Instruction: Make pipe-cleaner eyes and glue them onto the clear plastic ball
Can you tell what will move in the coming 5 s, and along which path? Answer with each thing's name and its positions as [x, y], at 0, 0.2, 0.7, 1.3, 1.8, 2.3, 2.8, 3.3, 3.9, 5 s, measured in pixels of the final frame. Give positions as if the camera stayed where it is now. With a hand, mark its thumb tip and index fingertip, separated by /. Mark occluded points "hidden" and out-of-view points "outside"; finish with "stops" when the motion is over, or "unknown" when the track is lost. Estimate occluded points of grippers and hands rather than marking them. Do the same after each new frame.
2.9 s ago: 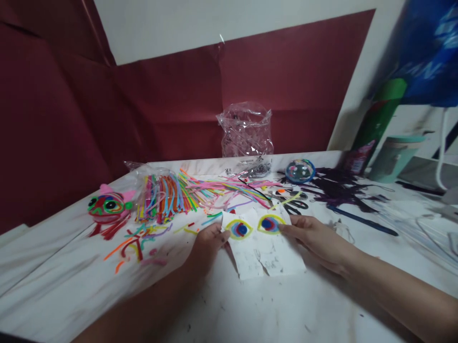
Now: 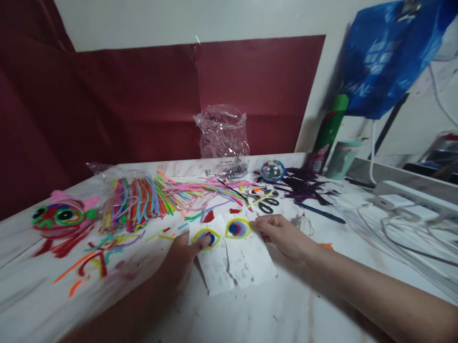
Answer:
yellow-rimmed pipe-cleaner eye on white paper: [238, 229] [239, 230] [241, 224] [243, 226] [253, 210] [242, 226] [233, 240] [230, 241] [228, 241] [210, 228]
yellow-rimmed pipe-cleaner eye on white paper: [206, 238] [208, 240] [211, 231] [212, 231] [208, 227] [212, 238] [208, 238] hidden hidden hidden
left hand: [213, 237]/[210, 232] [213, 236]/[209, 233] [209, 231]/[215, 231] [213, 237]/[215, 231] [209, 236]/[211, 231] [211, 240]/[213, 246] [214, 241]/[216, 261] [217, 247]/[210, 259] [225, 254]/[223, 254] [214, 232]/[211, 227]
right hand: [249, 223]/[269, 237] [245, 227]/[267, 237] [249, 219]/[265, 235] [250, 219]/[268, 234] [262, 205]/[269, 216] [252, 218]/[265, 236] [243, 235]/[266, 248] [242, 240]/[261, 250] [238, 251]/[256, 258] [367, 146]/[352, 173]

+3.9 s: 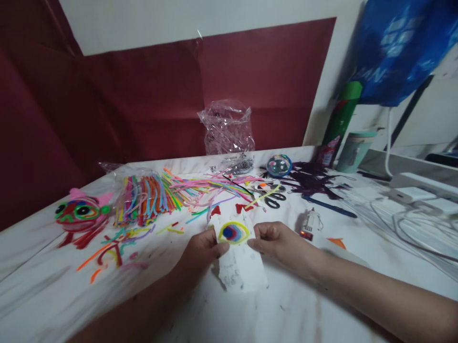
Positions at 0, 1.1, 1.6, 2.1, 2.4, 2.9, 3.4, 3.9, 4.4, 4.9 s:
yellow-rimmed pipe-cleaner eye on white paper: [234, 233] [216, 222] [214, 221] [213, 221] [208, 218] [210, 220] [207, 219] [204, 218] [211, 225] [210, 224]
black-handled scissors: [269, 197] [269, 197] [269, 197] [269, 197] [269, 197] [264, 194] [281, 191] [243, 247] [246, 256] [247, 256]
left hand: [231, 246]/[229, 246] [220, 225]/[217, 221] unknown
right hand: [244, 243]/[261, 250] [376, 134]/[360, 162] [321, 194]/[320, 189] [269, 196]/[268, 191] [255, 194]/[254, 188] [267, 198]/[266, 192] [282, 193]/[281, 189] [236, 257]/[237, 248] [239, 272]/[241, 263] [244, 267]/[240, 261]

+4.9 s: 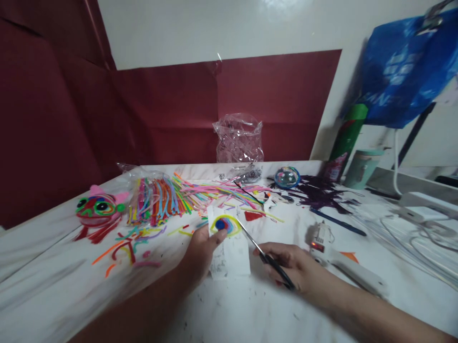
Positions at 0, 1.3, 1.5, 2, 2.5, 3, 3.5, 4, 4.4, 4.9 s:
yellow-rimmed pipe-cleaner eye on white paper: [225, 226] [229, 231] [229, 231] [232, 237] [235, 243] [236, 244] [238, 247] [239, 254] [241, 261] [240, 261]
black-handled scissors: [265, 256] [267, 257] [268, 257] [269, 258] [270, 262] [271, 264] [272, 263] [272, 264] [274, 267] [276, 268]
left hand: [228, 229]/[231, 223] [230, 236]/[235, 228] [229, 235]/[234, 228] [232, 241]/[237, 237] [237, 249]/[241, 246] [237, 251]/[240, 249] [238, 254]/[242, 253] [237, 261]/[242, 257] [239, 269]/[244, 266] [237, 268]/[240, 268]
right hand: [260, 268]/[253, 264] [264, 273]/[251, 263] [264, 272]/[252, 266] [265, 274]/[255, 271] [267, 279]/[256, 271] [267, 280]/[258, 274] [269, 278]/[259, 273] [268, 281]/[267, 280] [271, 286]/[268, 284] [279, 290]/[265, 284]

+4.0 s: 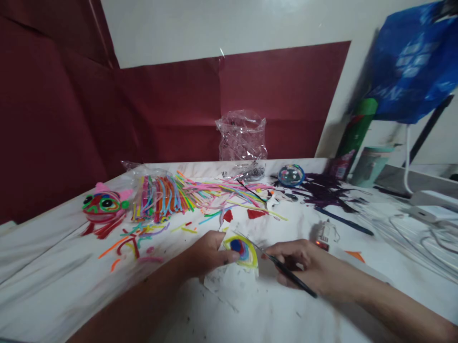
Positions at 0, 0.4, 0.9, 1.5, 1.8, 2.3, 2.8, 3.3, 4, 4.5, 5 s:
yellow-rimmed pipe-cleaner eye on white paper: [241, 251] [243, 258] [243, 258] [244, 265] [246, 268] [245, 268] [251, 221] [237, 224] [241, 229] [242, 231] [245, 235]
black-handled scissors: [275, 261] [277, 265] [278, 266] [279, 271] [279, 274] [278, 273] [277, 237] [266, 247] [271, 252] stops
left hand: [240, 257]/[244, 254] [241, 266]/[247, 263] [239, 265]/[242, 265] [242, 273]/[241, 274] [245, 277]/[247, 278] [243, 276]/[244, 277] [231, 233]/[223, 251] [236, 230]/[237, 236] [239, 235]/[235, 245] [237, 237]/[235, 246] [239, 241]/[236, 250]
right hand: [270, 278]/[269, 277] [273, 284]/[270, 282] [282, 287]/[267, 281] [283, 297]/[272, 293] [279, 295]/[266, 290] [280, 295]/[269, 294] [274, 249]/[262, 242] [264, 263]/[251, 255] [264, 264]/[253, 254] [263, 263]/[255, 258] [264, 267]/[256, 255]

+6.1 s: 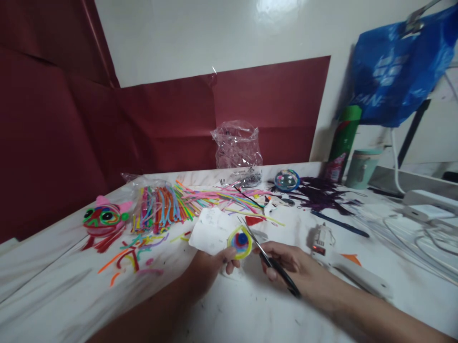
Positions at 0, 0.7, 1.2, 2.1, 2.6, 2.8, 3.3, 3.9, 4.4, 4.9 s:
yellow-rimmed pipe-cleaner eye on white paper: [240, 242] [242, 244] [231, 231] [231, 244] [229, 246] [230, 247] [232, 246] [227, 248] [231, 252] [233, 252]
black-handled scissors: [268, 259] [267, 258] [267, 253] [269, 260] [270, 264] [270, 264] [269, 262] [270, 267] [269, 269] [266, 269]
left hand: [234, 248]/[235, 257] [236, 250]/[236, 265] [227, 238]/[225, 246] [226, 238]/[228, 237] [226, 238]/[229, 230] [226, 239]/[230, 231] [230, 241]/[232, 231] [230, 242]/[232, 229] [233, 246]/[236, 235] [234, 246]/[238, 241]
right hand: [261, 275]/[255, 263] [260, 273]/[252, 263] [262, 268]/[254, 260] [266, 278]/[260, 272] [269, 284]/[257, 274] [270, 285]/[258, 275] [266, 280]/[254, 271] [265, 285]/[261, 281] [266, 285]/[262, 284] [262, 287]/[260, 285]

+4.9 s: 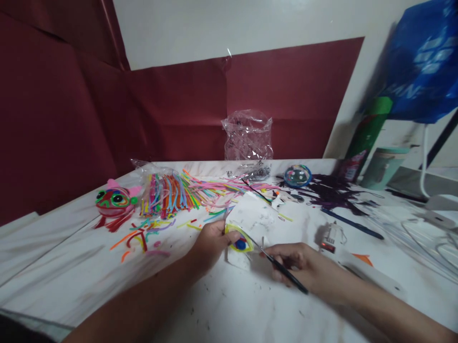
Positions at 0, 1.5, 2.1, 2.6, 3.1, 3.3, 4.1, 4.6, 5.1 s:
yellow-rimmed pipe-cleaner eye on white paper: [240, 241] [243, 254] [244, 257] [244, 262] [238, 250] [238, 251] [235, 247] [234, 241] [242, 250]
black-handled scissors: [273, 260] [273, 264] [273, 268] [273, 267] [274, 260] [274, 261] [277, 246] [276, 248] [267, 260]
left hand: [241, 235]/[244, 231] [248, 250]/[247, 250] [249, 254]/[247, 254] [249, 259]/[247, 261] [247, 244]/[241, 250] [246, 246]/[241, 251] [244, 243]/[238, 247] [242, 236]/[237, 239] [247, 241]/[241, 246]
right hand: [268, 276]/[265, 274] [269, 280]/[262, 276] [271, 284]/[264, 283] [269, 284]/[260, 280] [271, 275]/[261, 270] [270, 277]/[262, 275] [272, 257]/[264, 251] [266, 261]/[264, 250] [260, 276]/[264, 272]

